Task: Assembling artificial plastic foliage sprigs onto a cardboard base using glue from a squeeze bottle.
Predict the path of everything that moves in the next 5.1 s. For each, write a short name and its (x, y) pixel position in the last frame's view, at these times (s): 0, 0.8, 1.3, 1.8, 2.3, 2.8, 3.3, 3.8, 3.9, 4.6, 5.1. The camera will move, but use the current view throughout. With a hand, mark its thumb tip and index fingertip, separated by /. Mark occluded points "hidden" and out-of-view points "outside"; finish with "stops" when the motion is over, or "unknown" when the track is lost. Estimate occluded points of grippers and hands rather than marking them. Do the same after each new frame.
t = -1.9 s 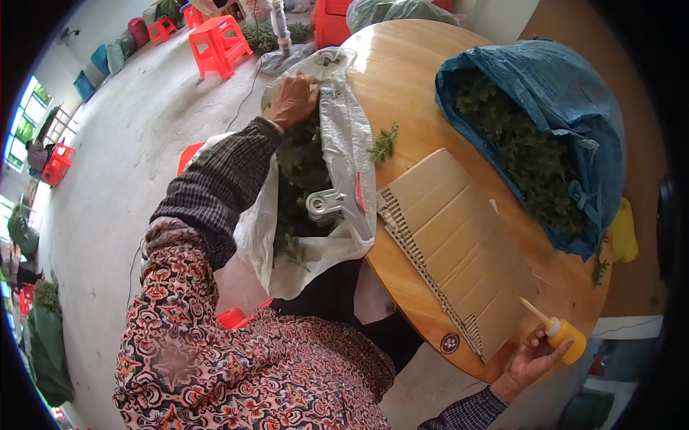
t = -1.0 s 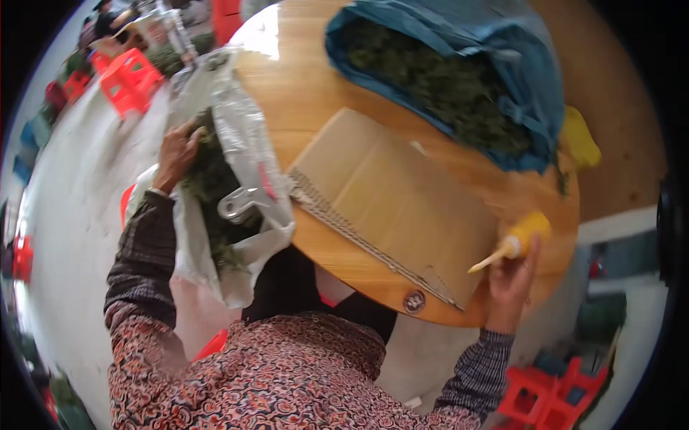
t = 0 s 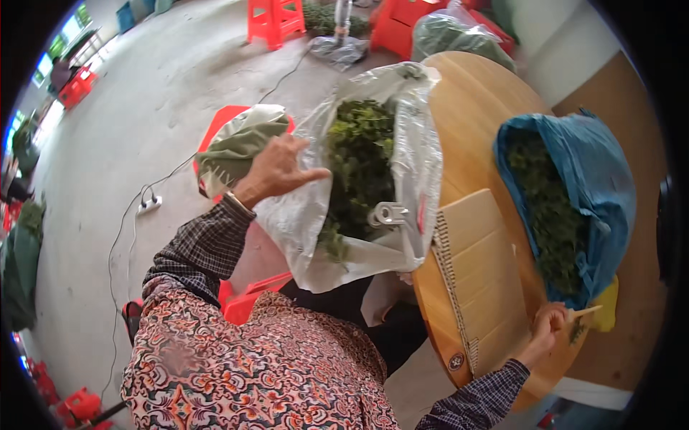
white woven sack of sprigs: (361, 177) (319, 166) (306, 168) (338, 160) (370, 158) (383, 148) (372, 157) (373, 164) (381, 165) (386, 156) (389, 150)
left hand: (320, 171)/(303, 144) (250, 140)/(253, 141) (231, 139)/(237, 136) (320, 176)/(359, 136) (352, 154)/(360, 140) (372, 156)/(380, 146) (365, 161)/(374, 151) (326, 236)/(338, 219) (335, 240)/(345, 225) (324, 239)/(325, 227) (358, 178)/(374, 156)
right hand: (564, 316)/(563, 303) (569, 284)/(565, 264) (296, 199)/(298, 166) (305, 247)/(310, 249) (318, 264)/(320, 261) (340, 243)/(341, 241) (344, 262)/(346, 259) (346, 255)/(351, 255) (343, 252)/(349, 254) (355, 257)/(359, 262) (359, 255)/(360, 253)

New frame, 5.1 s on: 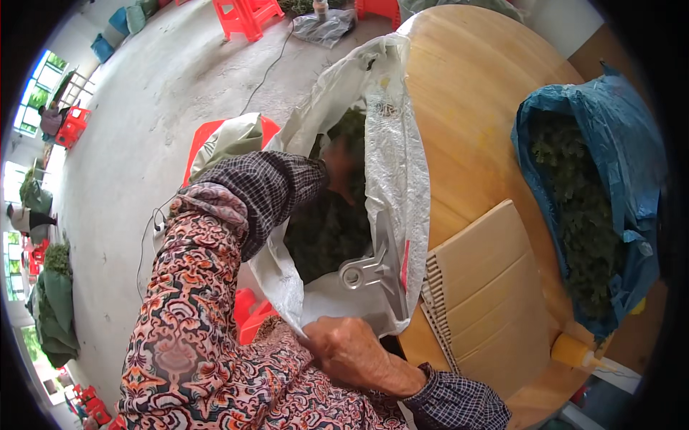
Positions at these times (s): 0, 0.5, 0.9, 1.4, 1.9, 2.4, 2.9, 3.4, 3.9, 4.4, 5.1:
yellow squeeze glue bottle: (572, 352) (572, 352) (572, 352) (572, 352) (572, 341) (596, 349) (581, 352) (579, 392) hidden hidden outside
white woven sack of sprigs: (344, 193) (381, 149) (392, 176) (218, 277) stops
bunch of green plastic foliage: hidden hidden hidden hidden (612, 216) (612, 216) (584, 189) (559, 170) (465, 91) stops
green plastic sprig: hidden hidden hidden hidden hidden hidden hidden hidden (545, 401) (544, 353) (432, 368)
left hand: (344, 186)/(359, 157) (334, 192)/(345, 169) (347, 190)/(365, 169) (295, 211)/(302, 193) (524, 219)/(536, 206) (606, 167)/(616, 154) (595, 177)/(609, 167) (572, 250)/(595, 252) (544, 256)/(615, 268) (514, 341)/(518, 323) (382, 356)/(367, 347)
right hand: (316, 342)/(316, 340) (346, 310)/(344, 302) (340, 335)/(343, 333) (531, 371)/(531, 354) (594, 362)/(600, 353) (604, 377)/(618, 370) (579, 369)/(604, 372) (585, 381)/(598, 392) unknown

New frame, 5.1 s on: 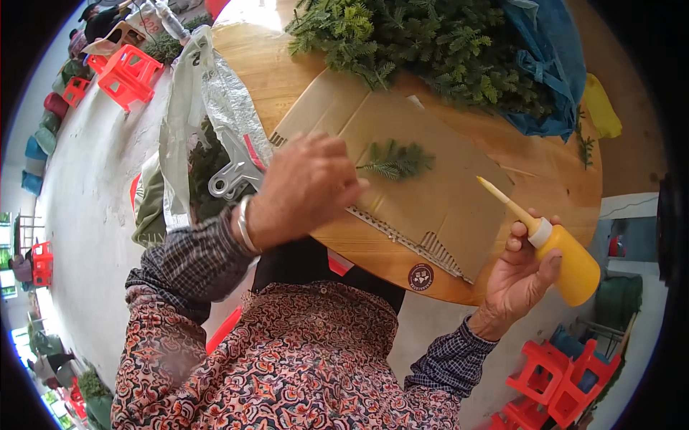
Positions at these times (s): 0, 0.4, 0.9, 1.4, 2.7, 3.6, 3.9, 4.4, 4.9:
yellow squeeze glue bottle: (564, 261) (559, 273) (555, 273) (506, 224) (484, 243) (490, 270) (494, 279) (497, 292) (491, 311)
green plastic sprig: (395, 161) (402, 167) (402, 174) (396, 168) (393, 174) hidden hidden hidden hidden
left hand: (356, 191)/(341, 189) (378, 186)/(372, 183) (380, 182)/(382, 158) (378, 211)/(386, 172) (373, 208)/(379, 181) unknown
right hand: (557, 254)/(554, 216) (550, 266)/(551, 228) (549, 275)/(551, 224) (485, 215)/(498, 179) (458, 227)/(486, 193) (469, 254)/(494, 218) (476, 264)/(498, 230) (483, 281)/(501, 247) (483, 299)/(499, 266)

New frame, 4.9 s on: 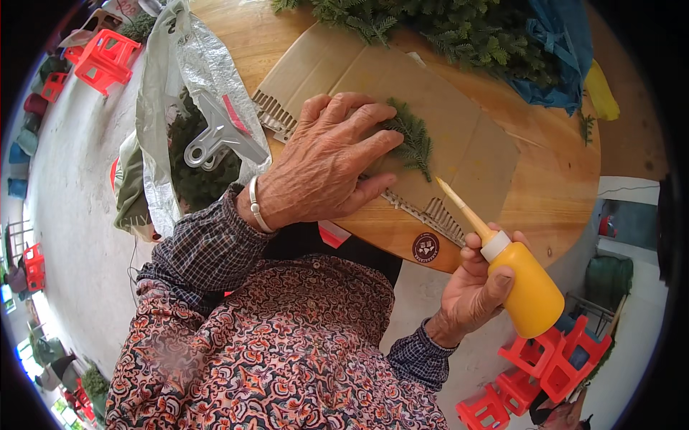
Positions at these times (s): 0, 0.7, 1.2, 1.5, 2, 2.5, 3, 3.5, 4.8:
yellow squeeze glue bottle: (523, 286) (520, 303) (517, 298) (526, 316) (551, 294) (548, 299) (548, 277) (545, 275) (540, 292)
green plastic sprig: hidden (400, 143) (395, 136) (380, 144) (143, 107) hidden hidden hidden hidden
green plastic sprig: hidden hidden hidden hidden hidden (337, 1) (395, 125) (362, 155) (339, 136)
right hand: (510, 271)/(523, 234) (510, 291)/(523, 249) (503, 286)/(517, 247) (520, 307)/(526, 261) (545, 285)/(544, 243) (546, 275)/(548, 234) (539, 259)/(543, 227) (540, 260)/(541, 227) (522, 288)/(531, 214)

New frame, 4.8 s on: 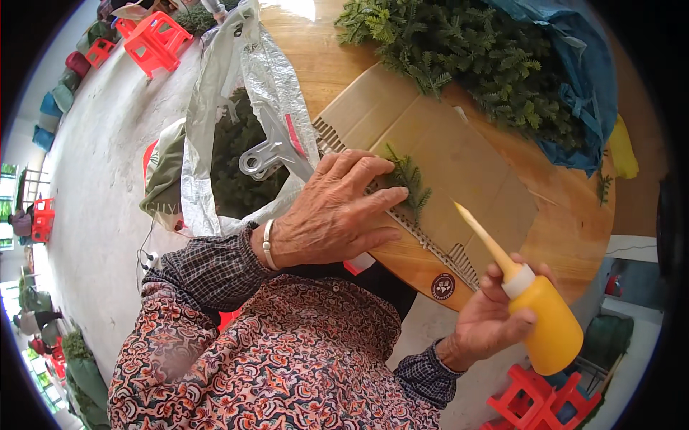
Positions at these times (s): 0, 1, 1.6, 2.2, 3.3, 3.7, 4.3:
yellow squeeze glue bottle: (544, 321) (510, 286) (511, 288) (508, 296) (504, 310) (500, 320) (504, 329)
green plastic sprig: (408, 183) (418, 197) (418, 190) hidden (415, 187) (412, 185) (407, 182)
left hand: (387, 232)/(401, 196) (393, 241)/(415, 206) (392, 234)/(415, 200) unknown
right hand: (532, 316)/(542, 265) (481, 265)/(507, 230) (485, 269)/(507, 235) (487, 277)/(506, 245) (488, 296)/(504, 264) (486, 307)/(502, 274) (492, 322)/(506, 284)

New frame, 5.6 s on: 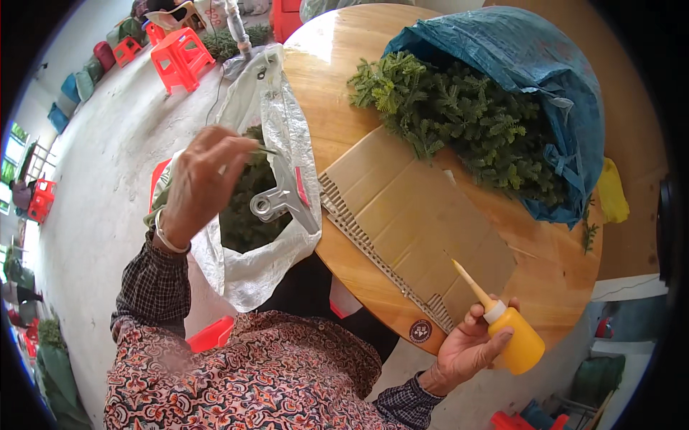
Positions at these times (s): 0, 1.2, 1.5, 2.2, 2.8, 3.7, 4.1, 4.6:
yellow squeeze glue bottle: (515, 339) (527, 326) (526, 328) (525, 326) (515, 323) (516, 316) (521, 318) (525, 323)
green plastic sprig: hidden (434, 223) (435, 235) (441, 242) (439, 248) (440, 245) (444, 246) (447, 246)
left hand: (248, 162)/(256, 154) (404, 257)/(419, 254) (419, 233)/(438, 226) (414, 262)/(434, 243) (406, 271)/(423, 252) stops
right hand: (515, 330)/(517, 301) (528, 323)/(520, 293) (527, 326)/(520, 296) (524, 329)/(520, 291) (511, 320)/(510, 288) (509, 309)/(508, 284) (514, 311)/(512, 287) (519, 315)/(516, 293)

